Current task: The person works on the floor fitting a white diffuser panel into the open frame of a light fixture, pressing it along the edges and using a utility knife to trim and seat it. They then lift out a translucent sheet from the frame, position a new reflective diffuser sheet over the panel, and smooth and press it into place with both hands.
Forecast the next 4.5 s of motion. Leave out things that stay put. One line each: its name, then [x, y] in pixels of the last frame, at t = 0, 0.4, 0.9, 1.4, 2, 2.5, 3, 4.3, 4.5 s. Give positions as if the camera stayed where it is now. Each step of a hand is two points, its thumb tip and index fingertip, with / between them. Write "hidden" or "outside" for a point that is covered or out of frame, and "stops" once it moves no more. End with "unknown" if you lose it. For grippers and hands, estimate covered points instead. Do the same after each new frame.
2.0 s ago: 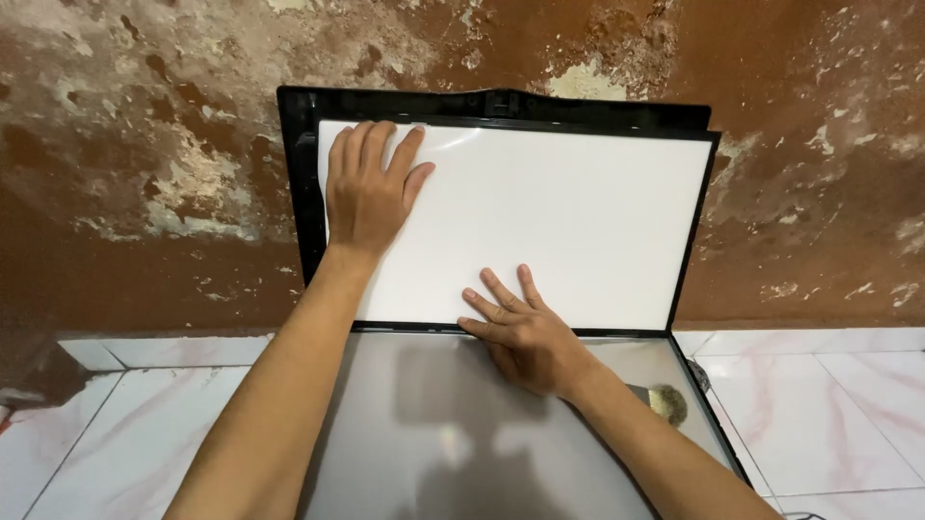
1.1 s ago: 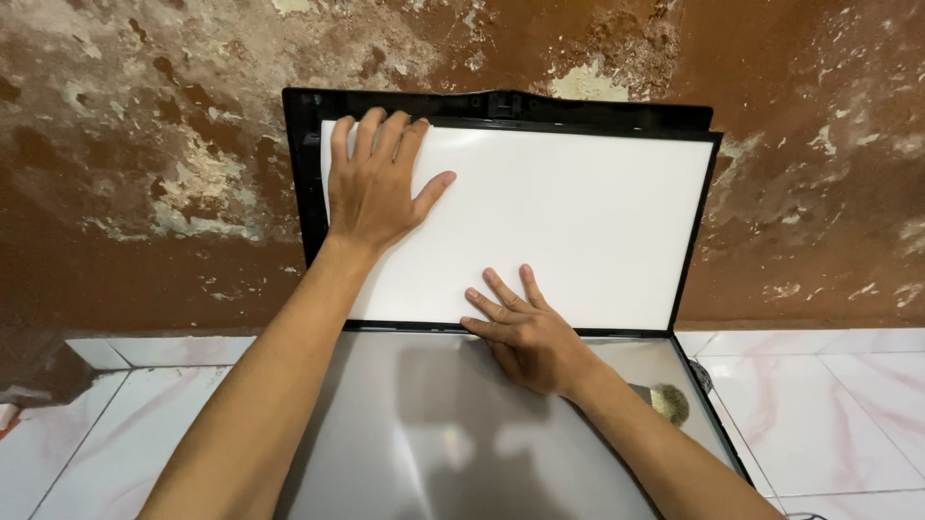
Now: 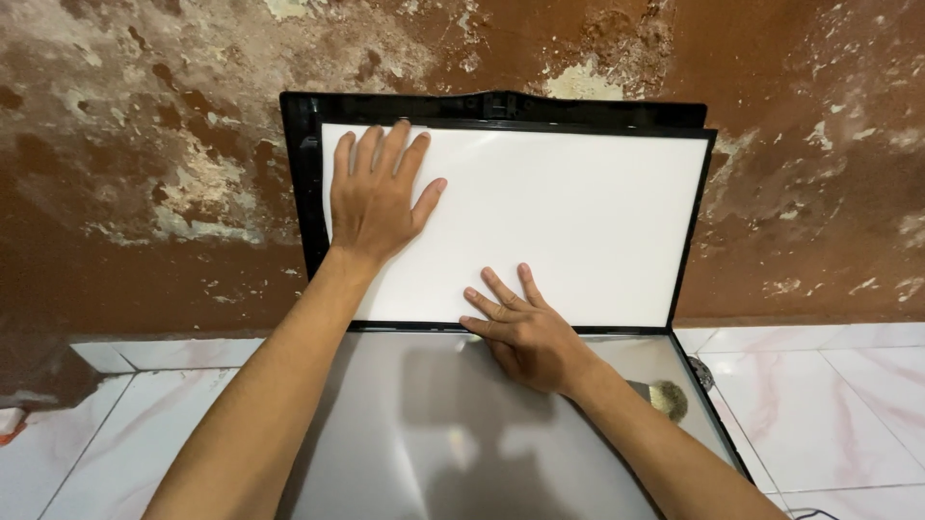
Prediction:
left hand: [444, 177]/[424, 138] [457, 198]/[427, 146] [462, 206]/[425, 142] [465, 193]/[432, 129] [448, 198]/[400, 131] [482, 262]/[475, 202] [512, 218]/[514, 150] [523, 236]/[513, 149] [523, 236]/[512, 149]
right hand: [490, 337]/[464, 320] [496, 333]/[463, 314] [494, 338]/[462, 317] [494, 344]/[463, 320] [499, 343]/[465, 320] [487, 336]/[460, 316] [486, 334]/[461, 315] [556, 203]/[573, 147] [565, 204]/[592, 146]

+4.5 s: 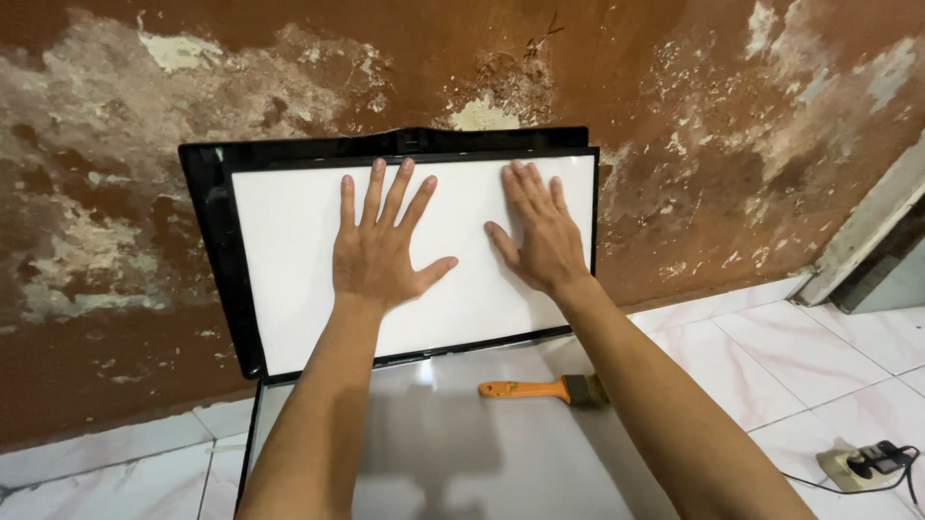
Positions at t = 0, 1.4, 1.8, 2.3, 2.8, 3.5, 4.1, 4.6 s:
right hand: [489, 223]/[504, 169] [460, 229]/[468, 169] [492, 259]/[525, 174] [512, 308]/[545, 181] [464, 338]/[507, 222] [457, 337]/[514, 224] [566, 313]/[616, 234] [533, 255]/[598, 222]

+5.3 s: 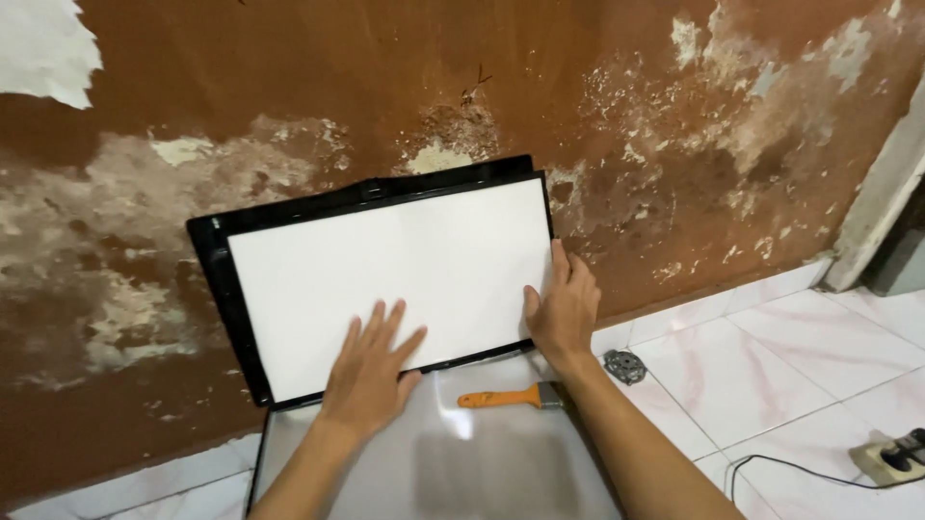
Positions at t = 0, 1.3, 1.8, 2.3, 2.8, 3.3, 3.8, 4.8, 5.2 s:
orange-handled paintbrush: [523, 396] [523, 396] [523, 396] [523, 396] [523, 396] [523, 396] [514, 382] stops
left hand: [420, 371]/[423, 326] [428, 402]/[416, 374] [431, 396]/[426, 372] [420, 388]/[421, 375] [418, 378]/[420, 377] [410, 385]/[407, 384] outside/[475, 479] outside/[509, 513] outside
right hand: [529, 290]/[559, 244] [442, 417]/[446, 361] [432, 415]/[439, 364] [435, 413]/[443, 369] [428, 414]/[432, 361] [450, 412]/[463, 385] [503, 406]/[495, 379] [493, 385]/[492, 368] [490, 385]/[481, 366]

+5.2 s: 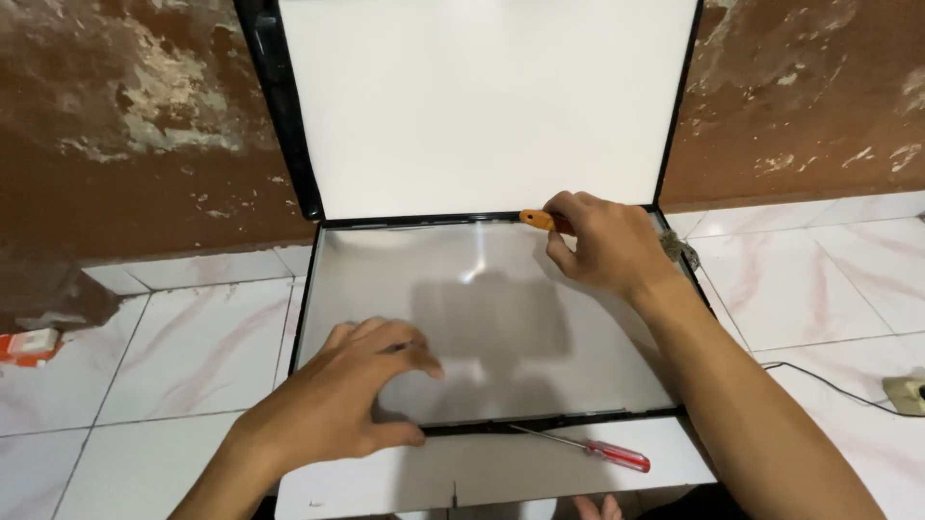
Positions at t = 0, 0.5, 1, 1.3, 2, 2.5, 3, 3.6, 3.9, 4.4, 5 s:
orange-handled paintbrush: [585, 233] [584, 229] [678, 197] [796, 253] [696, 158] [689, 161] [672, 156] [661, 162] [624, 169] [578, 188] [560, 211]
translucent diffuser sheet: [488, 315] [495, 312] [521, 302] [510, 257] [498, 137] [498, 127] [490, 119] [493, 122] [488, 120] [485, 115] [481, 107]
left hand: [414, 444]/[434, 380] [408, 426]/[421, 398] [427, 315]/[421, 325] [409, 217]/[431, 226] [375, 57]/outside [359, 144]/[284, 110] [356, 157]/[306, 106] [414, 196]/[376, 112] [459, 222]/[467, 154] [464, 214]/[471, 153] [467, 213]/[472, 151]
right hand: [560, 234]/[554, 211] [552, 227]/[545, 207] [607, 186]/[611, 157] [710, 271]/[735, 269] [649, 118]/[675, 148] [646, 135]/[686, 126] [651, 132]/[685, 109] [598, 168]/[669, 108] [560, 199]/[614, 123] [535, 221]/[562, 147] [535, 219]/[527, 172]

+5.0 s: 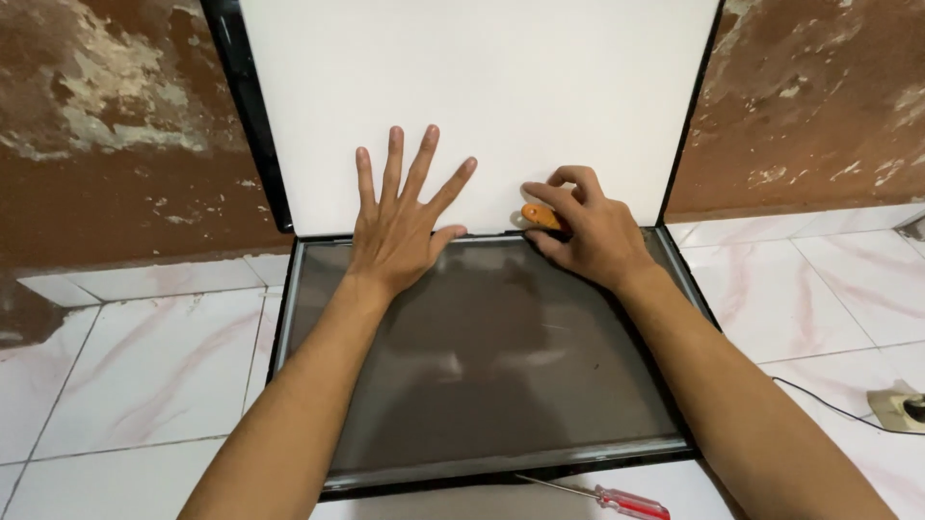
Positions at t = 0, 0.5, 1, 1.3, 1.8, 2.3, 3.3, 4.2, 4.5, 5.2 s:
orange-handled paintbrush: [567, 227] [574, 219] [572, 239] [571, 241] [569, 234] [569, 235] [574, 230] [574, 231] [579, 230] [673, 195]
left hand: [466, 228]/[472, 162] [469, 225]/[462, 154] [473, 234]/[467, 156] [467, 236]/[472, 159] [455, 230]/[468, 200] [443, 225]/[460, 198] [437, 216]/[449, 153] [436, 228]/[450, 162] [438, 233]/[444, 151] [440, 232]/[440, 142]
right hand: [538, 235]/[532, 185] [535, 214]/[546, 152] [544, 252]/[538, 175] [544, 243]/[531, 208] [544, 226]/[539, 211] [540, 233]/[531, 203] [538, 221]/[540, 173] [539, 228]/[557, 157] [534, 223]/[569, 155] [648, 170]/[680, 168]

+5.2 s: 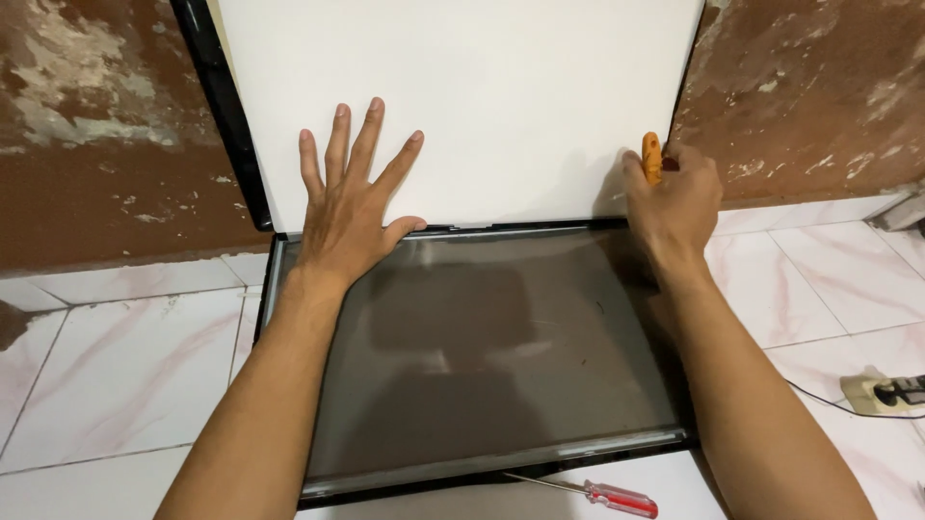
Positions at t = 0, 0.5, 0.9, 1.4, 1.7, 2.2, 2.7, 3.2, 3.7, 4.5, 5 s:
orange-handled paintbrush: [655, 185] [662, 187] [657, 189] [643, 195] [635, 196] [610, 199] [598, 193] [514, 222] [512, 218] [520, 200] [523, 213]
left hand: [421, 227]/[418, 133] [424, 227]/[414, 133] [434, 225]/[401, 123] [433, 222]/[398, 121] [436, 222]/[396, 122] [443, 216]/[398, 116] [445, 219]/[397, 117] [446, 223]/[398, 119] [451, 222]/[399, 116] [454, 214]/[419, 125] [448, 219]/[416, 131]
right hand: [630, 160]/[662, 158] [636, 172]/[664, 171] [619, 176]/[664, 121] [593, 205]/[678, 118] [589, 205]/[677, 123] [550, 205]/[679, 131] [551, 201]/[639, 103] [489, 222]/[507, 209] [491, 216]/[510, 202] [483, 214]/[517, 177] [487, 227]/[503, 137]

